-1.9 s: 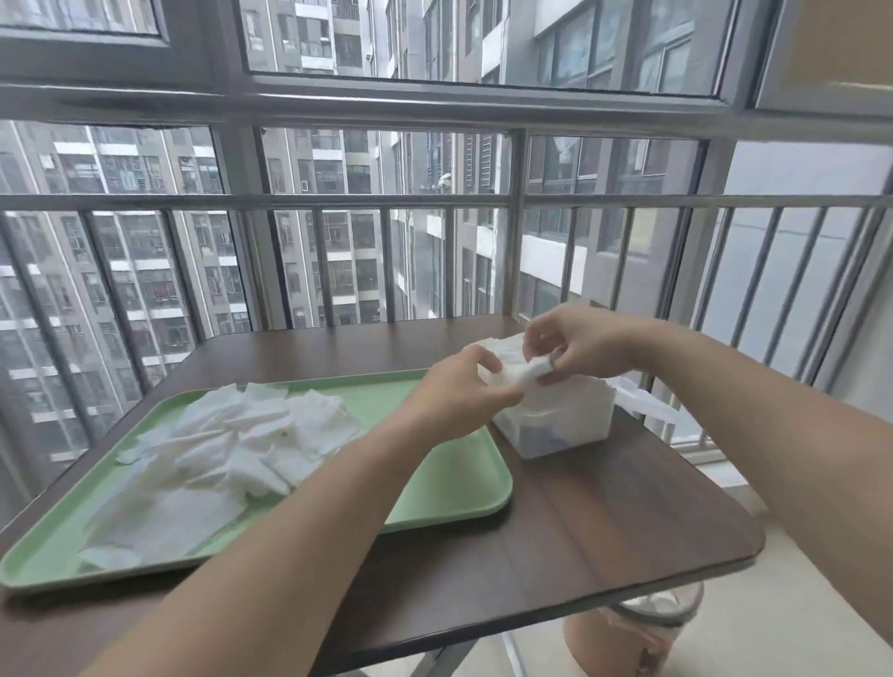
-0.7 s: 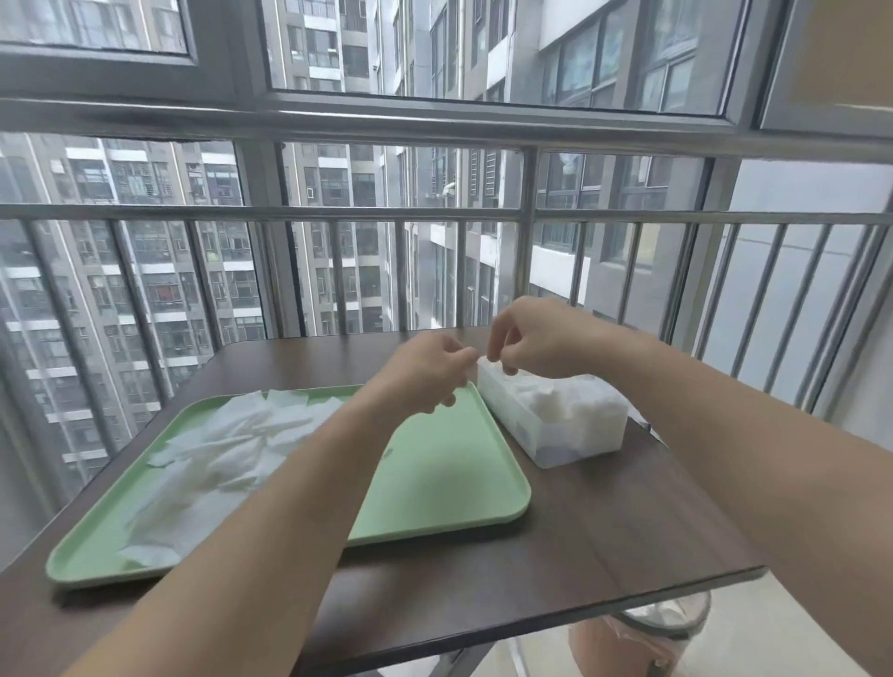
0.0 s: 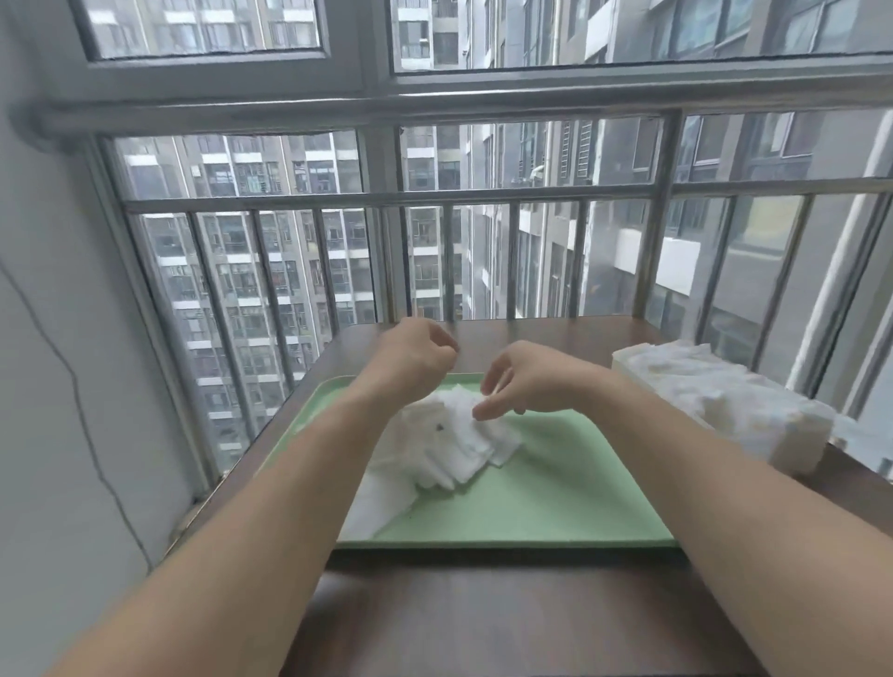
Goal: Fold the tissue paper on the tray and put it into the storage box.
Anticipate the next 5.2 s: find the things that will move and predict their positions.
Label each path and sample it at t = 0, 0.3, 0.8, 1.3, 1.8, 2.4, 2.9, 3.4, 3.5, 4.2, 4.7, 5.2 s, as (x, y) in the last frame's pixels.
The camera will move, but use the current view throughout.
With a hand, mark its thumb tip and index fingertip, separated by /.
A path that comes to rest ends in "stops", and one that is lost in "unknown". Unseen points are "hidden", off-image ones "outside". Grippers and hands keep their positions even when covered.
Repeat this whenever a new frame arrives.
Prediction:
white tissue stack: (467, 416) (476, 400) (482, 389) (487, 377) (488, 369) (491, 369) (512, 336) (478, 368) (481, 369) (482, 352) (706, 345) (743, 377)
left hand: (446, 347)/(462, 349) (457, 359)/(467, 362) (474, 356)/(472, 357) (439, 334)/(434, 333) (459, 344)/(456, 339) (477, 357)/(476, 353) (434, 330)/(421, 322) (476, 368)/(474, 351) (477, 361)/(475, 351) (474, 365)/(469, 327) (599, 356)/(599, 354) (701, 407)/(715, 415)
right hand: (475, 416)/(486, 399) (492, 405)/(486, 391) (489, 391)/(486, 384) (506, 367)/(498, 374) (502, 365)/(509, 356) (500, 353)/(489, 346) (522, 341)/(504, 321) (485, 376)/(485, 352) (487, 376)/(488, 354) (477, 359)/(493, 349) (722, 358)/(686, 307) (759, 396)/(741, 371)

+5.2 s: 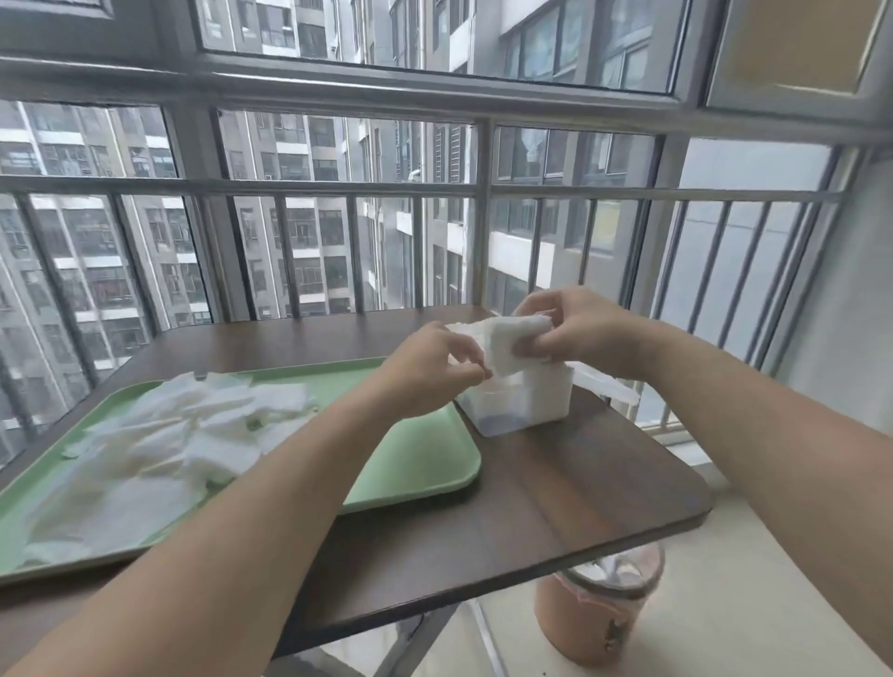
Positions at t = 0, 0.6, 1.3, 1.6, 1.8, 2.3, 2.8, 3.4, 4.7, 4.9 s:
white tissue stack: (511, 343) (481, 371) hidden hidden hidden hidden hidden hidden hidden hidden
white tissue stack: (282, 398) (282, 398) (282, 398) (282, 398) (282, 398) (276, 386) (272, 356) (265, 348) (273, 356) (274, 354)
left hand: (486, 373)/(492, 377) (493, 374)/(481, 376) (444, 315)/(442, 336) (320, 315)/(330, 334) (247, 330)/(260, 344) (253, 347)/(255, 332) (269, 344)/(263, 331) (246, 325)/(250, 321) (269, 325)/(281, 329) (265, 321)/(284, 333)
right hand: (523, 358)/(511, 339) (490, 381)/(483, 378) (448, 320)/(438, 330) (320, 327)/(317, 332) (281, 375)/(280, 370) (295, 385)/(285, 370) (282, 364)/(288, 341) (277, 367)/(283, 331) (276, 351)/(286, 340) (274, 337)/(288, 338)

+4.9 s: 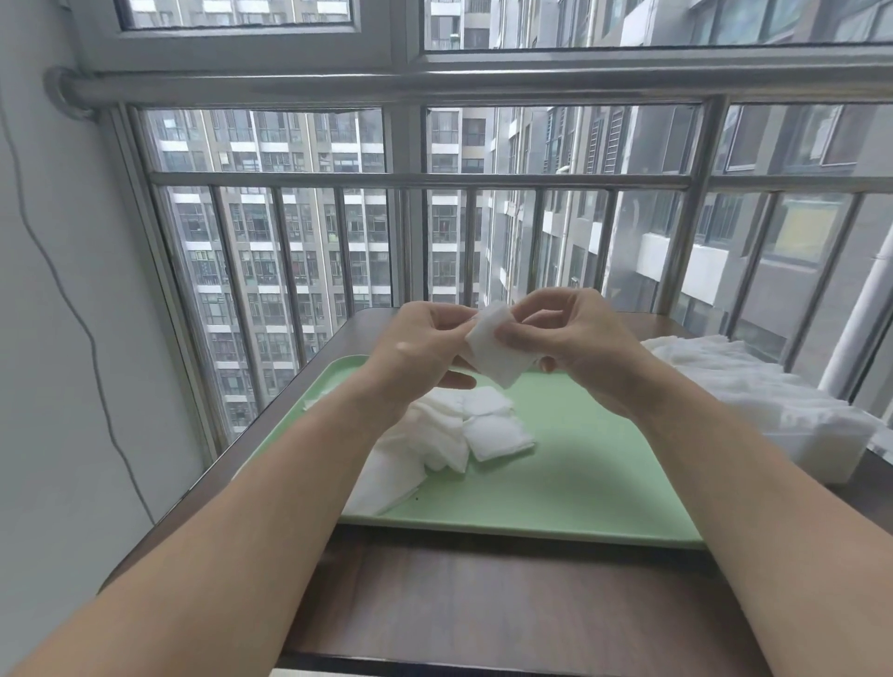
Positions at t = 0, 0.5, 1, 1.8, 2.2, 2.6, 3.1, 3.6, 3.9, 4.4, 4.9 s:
white tissue stack: (498, 346) (500, 337) (504, 355) (466, 322) (446, 315) (473, 330) (495, 318) (493, 330) (515, 316) (780, 349) (771, 371)
left hand: (490, 311)/(502, 325) (483, 319)/(481, 321) (493, 316)/(503, 333) (466, 329)/(455, 302) (449, 321)/(430, 296) (462, 315)/(460, 309) (469, 321)/(472, 316) (481, 293)/(492, 312) (509, 327)/(510, 290) (697, 362)/(690, 354) (697, 401)/(708, 394)
right hand: (497, 329)/(506, 331) (511, 318)/(500, 295) (493, 354)/(510, 310) (481, 402)/(477, 394) (504, 378)/(507, 372) (494, 337)/(494, 327) (509, 301)/(500, 305) (493, 319)/(511, 335) (502, 309)/(504, 294) (777, 348)/(755, 335) (780, 373)/(768, 353)

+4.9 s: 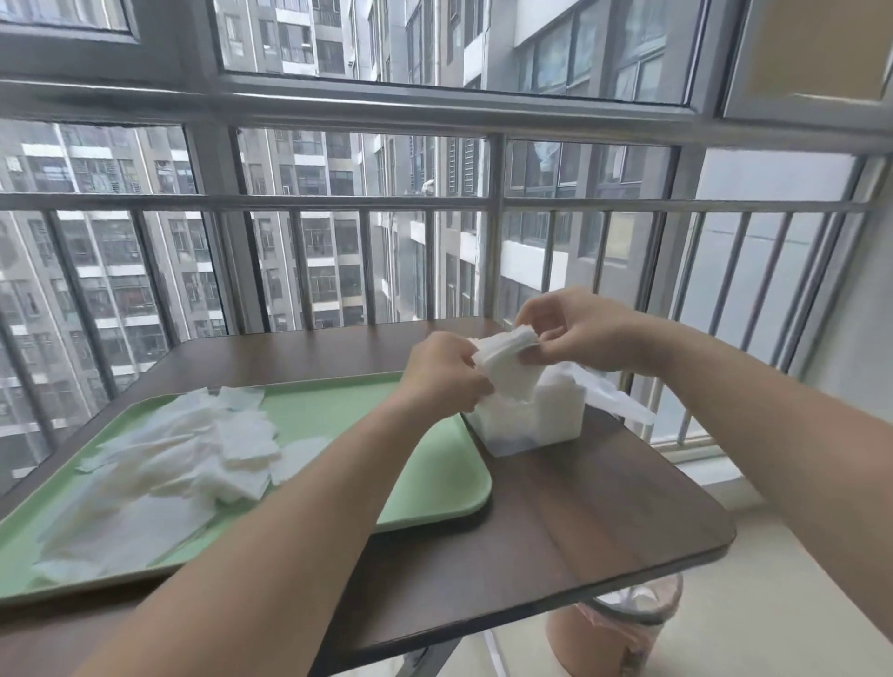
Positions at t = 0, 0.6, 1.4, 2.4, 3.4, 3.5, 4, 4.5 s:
white tissue stack: (508, 362) (500, 391) hidden hidden hidden hidden hidden hidden
white tissue stack: hidden hidden hidden (219, 427) (232, 367) (235, 372) (245, 367) (242, 366)
left hand: (479, 392)/(485, 385) (496, 377)/(494, 385) (423, 335)/(439, 345) (168, 406)/(228, 392) (215, 363)/(214, 341) (221, 363)/(225, 345) (218, 346)/(237, 339) (232, 364)/(241, 343)
right hand: (523, 362)/(514, 347) (501, 394)/(493, 385) (432, 358)/(426, 367) (244, 440)/(249, 431) (244, 359)/(253, 354) (240, 365)/(249, 361) (249, 358)/(271, 363) (248, 337)/(270, 355)

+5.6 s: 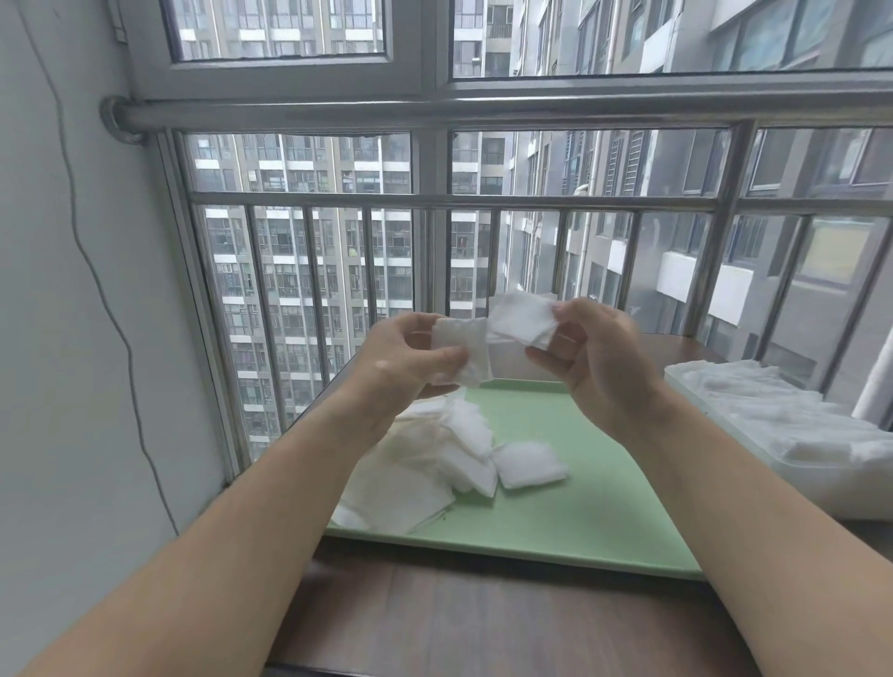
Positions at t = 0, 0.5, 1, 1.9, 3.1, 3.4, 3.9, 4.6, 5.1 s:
white tissue stack: (491, 336) (497, 372) (495, 371) (517, 382) (846, 332) (863, 359) (820, 388) (767, 438) (793, 446)
white tissue square: (529, 465) (529, 465) (529, 465) (575, 424) hidden hidden hidden hidden hidden
left hand: (468, 360)/(454, 330) (469, 380)/(476, 357) (488, 324)/(498, 349) (510, 381)/(505, 354) (812, 410)/(771, 368) (821, 465)/(774, 385) (832, 468)/(771, 373) (737, 425)/(719, 361) (770, 436)/(709, 369)
right hand: (546, 312)/(546, 313) (509, 344)/(510, 323) (499, 338)/(514, 320) (571, 439)/(564, 432) (866, 345)/(848, 329) (881, 370)/(855, 351) (854, 413)/(805, 368) (784, 451)/(763, 430) (782, 445)/(779, 421)

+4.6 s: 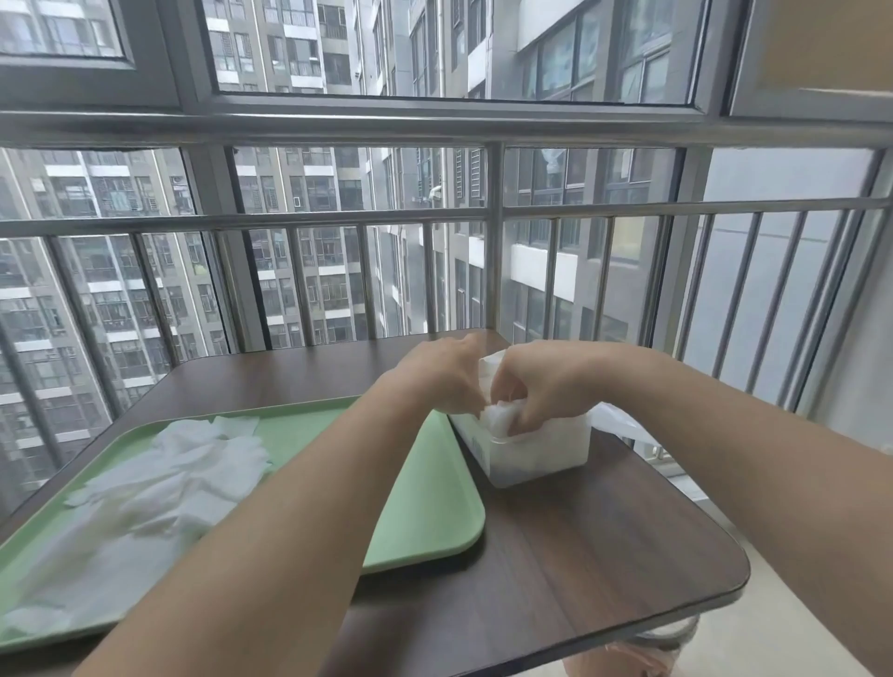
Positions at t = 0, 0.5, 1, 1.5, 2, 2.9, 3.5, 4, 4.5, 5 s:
white tissue square: hidden hidden hidden hidden hidden (173, 470) (174, 396) (165, 408) (180, 411) (186, 393)
white tissue square: hidden hidden hidden hidden (221, 476) (240, 443) (250, 388) (210, 401) (233, 399) (267, 388)
left hand: (487, 408)/(476, 354) (503, 414)/(469, 363) (408, 398)/(388, 360) (149, 439)/(173, 429) (210, 391)/(222, 391) (168, 469)/(181, 448) (171, 385)/(173, 385) (191, 387)/(190, 383) (198, 386)/(203, 386) (189, 371)/(190, 367)
right hand: (502, 427)/(489, 412) (496, 423)/(495, 404) (439, 381)/(438, 385) (252, 441)/(249, 421) (221, 479)/(228, 472) (248, 441)/(242, 441) (243, 395)/(250, 386) (201, 403)/(211, 392) (232, 406)/(233, 391) (258, 394)/(266, 379)

